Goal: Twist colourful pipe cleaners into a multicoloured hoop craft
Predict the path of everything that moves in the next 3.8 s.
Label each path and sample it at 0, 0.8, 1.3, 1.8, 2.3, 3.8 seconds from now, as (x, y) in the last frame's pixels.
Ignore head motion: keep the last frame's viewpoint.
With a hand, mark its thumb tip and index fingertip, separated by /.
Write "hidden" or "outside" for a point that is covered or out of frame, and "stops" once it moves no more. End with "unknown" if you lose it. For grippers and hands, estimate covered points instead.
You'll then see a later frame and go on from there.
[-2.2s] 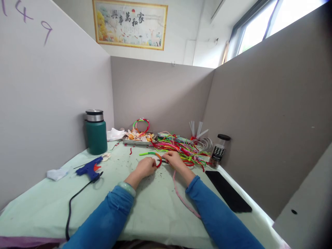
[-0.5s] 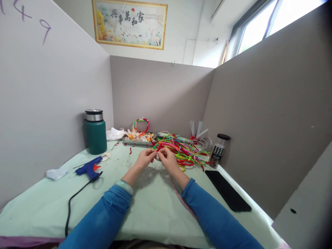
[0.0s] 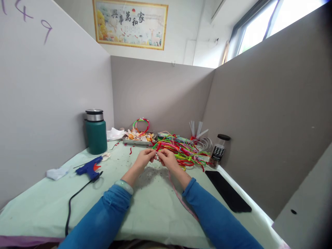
multicoloured pipe-cleaner-wrapped hoop: (158, 147) (159, 147) (159, 149) (160, 149) (161, 151) (156, 164)
pale pink pipe cleaner: (176, 191) (175, 189) (171, 188) stops

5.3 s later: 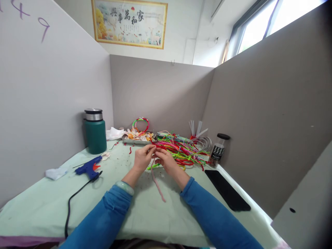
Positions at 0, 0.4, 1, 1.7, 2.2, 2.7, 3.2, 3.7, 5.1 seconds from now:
multicoloured pipe-cleaner-wrapped hoop: (157, 165) (160, 165) (168, 163) (168, 162) (166, 160) (164, 161) (162, 163) (161, 164) (164, 172)
pale pink pipe cleaner: (155, 181) (153, 183) (159, 145) (157, 144) (154, 140) (151, 144) (147, 146) (136, 153) (125, 162)
left hand: (154, 148)/(156, 147) (155, 150)/(157, 149) (162, 156)/(165, 154) (161, 155)/(163, 153) (158, 151)/(160, 150) (158, 151)/(159, 149) (157, 151)/(158, 150) stops
right hand: (155, 152)/(153, 151) (162, 146)/(160, 149) (164, 146)/(160, 144) (164, 146)/(164, 142) (162, 144)/(163, 140) (161, 146)/(160, 145) (159, 147)/(157, 148) (160, 148)/(158, 149) (158, 155)/(155, 154)

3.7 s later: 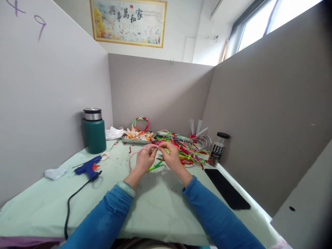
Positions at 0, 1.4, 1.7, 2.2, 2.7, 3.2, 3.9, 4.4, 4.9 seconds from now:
multicoloured pipe-cleaner-wrapped hoop: (161, 163) (164, 171) (167, 171) (167, 173) (168, 174) (167, 173) (167, 173) (169, 170) (169, 170)
pale pink pipe cleaner: (136, 152) (125, 162) (127, 162) (127, 155) (132, 153) (142, 143) (141, 144) stops
right hand: (160, 147)/(158, 148) (158, 154)/(155, 154) (162, 150)/(158, 149) (160, 151)/(158, 151) stops

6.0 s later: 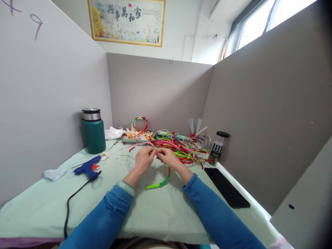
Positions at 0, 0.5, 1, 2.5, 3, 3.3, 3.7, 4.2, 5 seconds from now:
pale pink pipe cleaner: (141, 145) (150, 139) (141, 137) (137, 187) (140, 184) (150, 154) (135, 144) (135, 147) (125, 153)

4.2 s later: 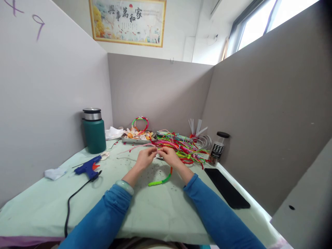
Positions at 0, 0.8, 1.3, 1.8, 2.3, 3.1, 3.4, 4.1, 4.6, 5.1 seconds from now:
pale pink pipe cleaner: (135, 147) (125, 153) (130, 171) (132, 179) (137, 186) (142, 180) (154, 156) (133, 154) (132, 159) (135, 148)
left hand: (156, 152)/(158, 151) (157, 152)/(157, 152) (159, 151)/(157, 154) (158, 155)/(157, 154) (156, 155)/(157, 155) (154, 157)/(157, 153) (153, 158)/(157, 151) (154, 154)/(156, 155) stops

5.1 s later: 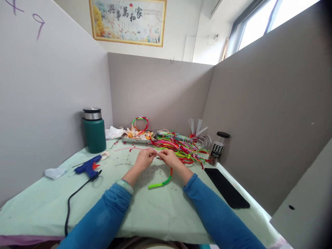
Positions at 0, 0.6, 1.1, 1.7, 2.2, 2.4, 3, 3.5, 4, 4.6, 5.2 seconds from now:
pale pink pipe cleaner: (135, 148) (135, 152) (130, 155) (144, 174) (142, 180) (142, 177) (142, 150) (145, 165) (154, 155) (140, 144) (138, 149)
left hand: (156, 155)/(158, 157) (155, 150)/(156, 152) (159, 154)/(156, 156) (157, 156)/(156, 155) (156, 155)/(155, 156) (157, 156)/(157, 155) (156, 156)/(156, 151) (158, 152)/(157, 155) stops

